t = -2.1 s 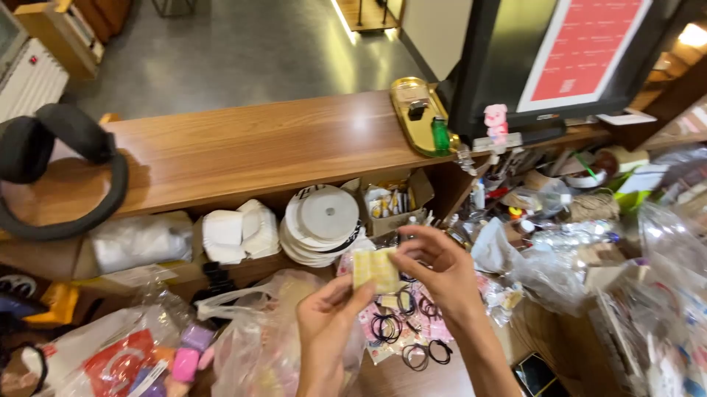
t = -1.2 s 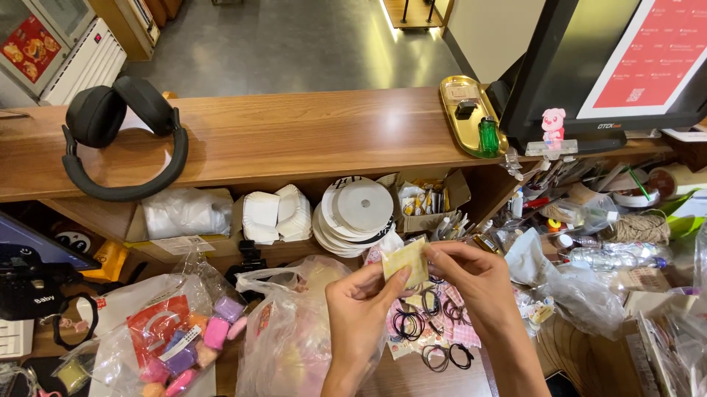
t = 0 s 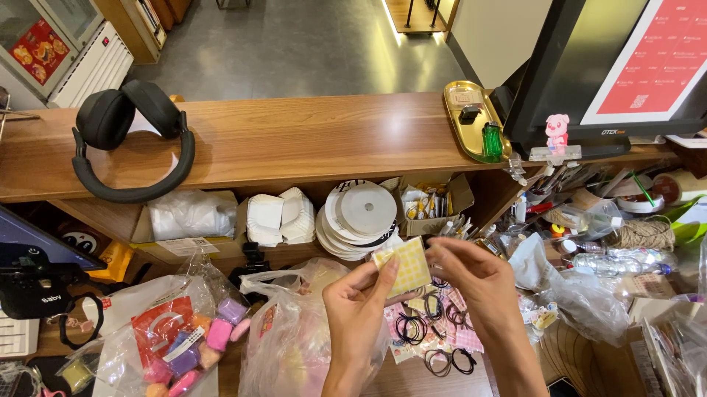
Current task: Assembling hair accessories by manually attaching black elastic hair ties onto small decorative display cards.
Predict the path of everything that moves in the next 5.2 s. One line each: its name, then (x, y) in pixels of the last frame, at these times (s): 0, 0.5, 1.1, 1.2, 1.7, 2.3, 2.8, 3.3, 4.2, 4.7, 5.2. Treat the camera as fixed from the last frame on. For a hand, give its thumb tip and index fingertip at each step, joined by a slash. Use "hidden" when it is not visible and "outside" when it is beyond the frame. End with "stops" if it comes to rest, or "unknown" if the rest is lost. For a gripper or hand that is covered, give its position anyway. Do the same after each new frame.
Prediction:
yellow checkered packet: hidden hidden hidden hidden hidden hidden (409, 297) (414, 316) (409, 288) stops
pink checkered packet: hidden hidden hidden hidden hidden (431, 284) (415, 291) (399, 297) (397, 285) (401, 287) (388, 285)
translucent plastic bag of packets: (296, 331) (296, 331) (300, 351) (300, 351) (327, 346) (306, 340) stops
thin dark hair tie: hidden hidden hidden hidden hidden hidden hidden (443, 298) (420, 296) (422, 297) (434, 290)
left hand: (398, 264)/(405, 260) (393, 272)/(389, 308) (229, 332)/(235, 318) (232, 332)/(232, 320) (297, 285)/(279, 258) (398, 291)/(399, 286) (406, 303)/(402, 301) (409, 312)/(392, 294) (413, 292)/(408, 287) (411, 291)/(402, 271) (408, 299)/(392, 276)
right hand: (439, 255)/(431, 242) (419, 270)/(416, 270) (289, 335)/(268, 330) (284, 342)/(264, 326) (414, 321)/(430, 289) (448, 297)/(445, 298) (429, 303)/(427, 299) (454, 282)/(445, 282) (418, 297)/(415, 290) (415, 297)/(416, 292) (438, 290)/(438, 285)

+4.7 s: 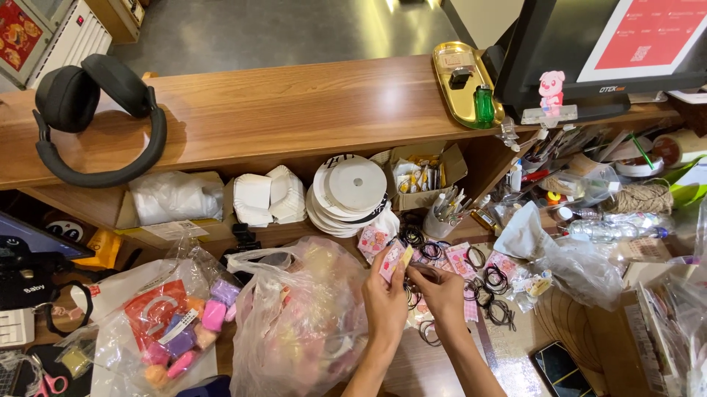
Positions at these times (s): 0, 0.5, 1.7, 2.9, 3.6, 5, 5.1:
yellow checkered packet: (405, 258) (404, 262) (392, 269) (402, 271) (414, 258) (408, 263) (408, 262)
pink checkered packet: (392, 261) (379, 259) (376, 269) (386, 271) (383, 268) (375, 267) (375, 267)
thin dark hair tie: (414, 270) (426, 263) (412, 253) hidden hidden hidden hidden
left hand: (402, 265)/(392, 245) (399, 272)/(383, 250) (407, 272)/(402, 265) (427, 282)/(415, 256) (416, 266)/(414, 252) (409, 259)/(393, 247) (410, 259)/(396, 246)
right hand: (407, 270)/(409, 266) (430, 263)/(431, 258) (412, 269)/(411, 263) (414, 268)/(411, 269) (415, 262)/(405, 271) (445, 245)/(437, 246) (445, 239)/(430, 249)

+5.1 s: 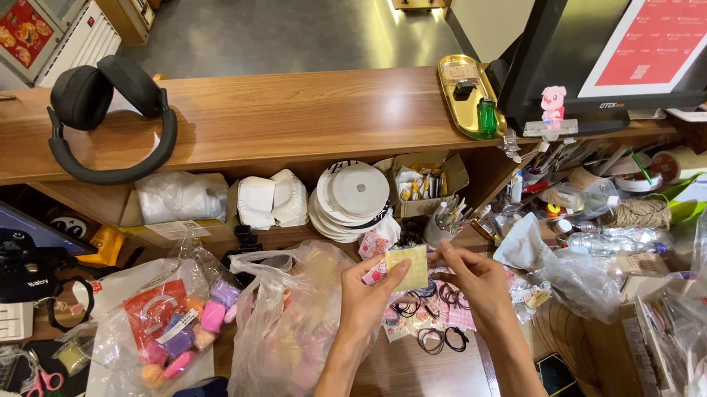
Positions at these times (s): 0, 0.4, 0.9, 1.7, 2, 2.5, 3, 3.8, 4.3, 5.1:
pink checkered packet: (374, 272) (376, 273) (376, 272) (373, 268) (372, 273) (365, 270) (403, 296) (388, 289) (388, 283) (388, 239)
left hand: (409, 265)/(395, 252) (417, 272)/(412, 258) (418, 271)/(411, 257) (400, 256)/(385, 243) (416, 264)/(411, 256) (377, 260)/(389, 262) (422, 296)/(389, 316) (396, 282)/(396, 281) (378, 296)/(363, 299) (390, 266)/(376, 243)
right hand: (444, 247)/(429, 257) (432, 258)/(427, 254) (432, 259)/(428, 253) (437, 255)/(435, 248) (422, 264)/(418, 258) (417, 264)/(415, 258) (284, 295)/(279, 291) (413, 273)/(408, 270) (406, 274)/(399, 274) (403, 256)/(405, 246)

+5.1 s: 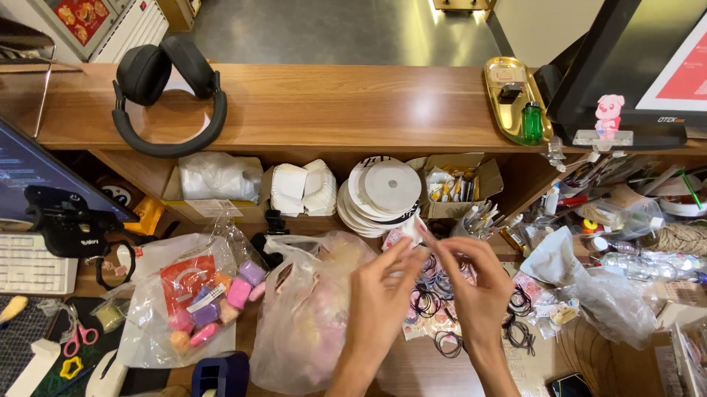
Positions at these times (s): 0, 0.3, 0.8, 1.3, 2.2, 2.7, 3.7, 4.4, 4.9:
pink checkered packet: (424, 235) (411, 237) (411, 269) (409, 277) (402, 264) (395, 260) (383, 286) (430, 303) (439, 307)
blue-grey hair tie: hidden hidden hidden hidden hidden hidden (445, 302) (445, 332) (463, 309)
left hand: (425, 261)/(411, 238) (411, 250)/(412, 237) (417, 275)/(417, 259) (419, 277)/(424, 263) (427, 276)/(416, 248) (418, 263)/(413, 258) (407, 288)/(401, 268) (460, 318)/(455, 295) (471, 314)/(471, 300)
right hand: (437, 254)/(440, 244) (408, 278)/(408, 251) (420, 277)/(419, 255) (422, 277)/(416, 263) (436, 270)/(432, 262) (414, 296)/(432, 291) (457, 304)/(458, 291) (460, 332)/(461, 310) (475, 304)/(483, 294)

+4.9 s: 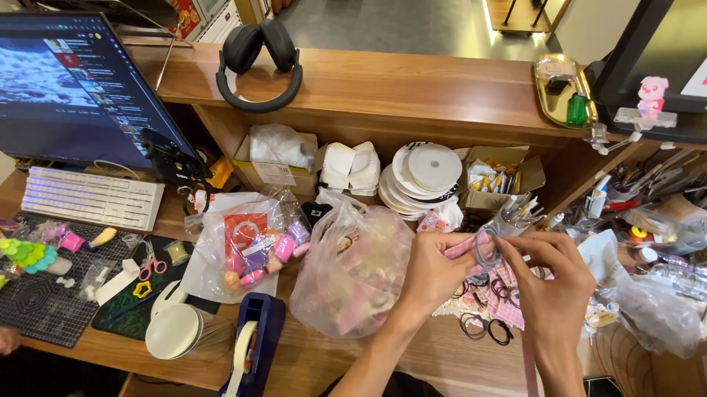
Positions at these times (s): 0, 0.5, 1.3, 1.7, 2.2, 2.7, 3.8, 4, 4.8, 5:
pink checkered packet: (464, 246) (461, 242) (464, 248) (467, 242) (481, 246) (483, 239) (468, 244) (467, 240) (475, 243) (475, 244)
left hand: (493, 251)/(494, 243) (477, 252)/(475, 228) (469, 251)/(471, 232) (473, 252)/(473, 231) (478, 256)/(483, 230) (470, 247)/(472, 225) (469, 250)/(475, 236) (471, 247)/(475, 231) (483, 256)/(485, 236) (484, 256)/(488, 240)
right hand: (498, 245)/(506, 237) (491, 245)/(480, 244) (477, 243)/(471, 251) (469, 248)/(455, 248) (471, 249)/(456, 252) (483, 241)/(465, 245) (503, 241)/(504, 225) (514, 235)/(497, 237) (495, 239)/(490, 231) (494, 237)/(491, 232)

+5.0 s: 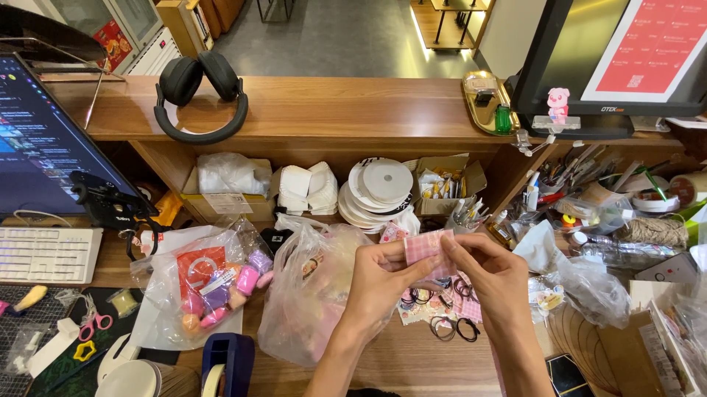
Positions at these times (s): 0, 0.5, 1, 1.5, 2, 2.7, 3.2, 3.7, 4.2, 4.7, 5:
pink checkered packet: (430, 254) (422, 258) (412, 284) (404, 306) (398, 322) hidden hidden hidden hidden hidden hidden
translucent plastic bag of packets: (316, 292) (316, 292) (334, 285) (333, 287) (321, 287) stops
black knotted hair tie: (467, 330) (467, 330) (467, 328) (467, 327) (469, 319) (486, 309) (490, 286) (465, 278) (463, 328) (462, 381) (462, 381)
dark brown hair tie: (442, 329) (442, 329) (442, 325) (452, 326) (462, 321) (481, 310) (489, 271) (455, 268) (480, 268) (443, 266) (455, 266)
left hand: (440, 263)/(442, 247) (416, 242)/(411, 269) (302, 256)/(309, 270) (331, 249)/(329, 245) (398, 258)/(400, 251) (397, 304)/(405, 311) (341, 247)/(334, 240) (437, 258)/(443, 258) (424, 251)/(420, 246) (435, 261)/(443, 265) (446, 268)/(454, 262)
right hand: (447, 243)/(444, 239) (444, 249)/(439, 244) (445, 319)/(451, 313) (463, 325)/(467, 316) (468, 317)/(468, 305) (487, 304)/(487, 300) (493, 270)/(495, 260) (460, 261)/(450, 255) (477, 262)/(480, 254) (446, 261)/(443, 246) (450, 260)/(451, 248)

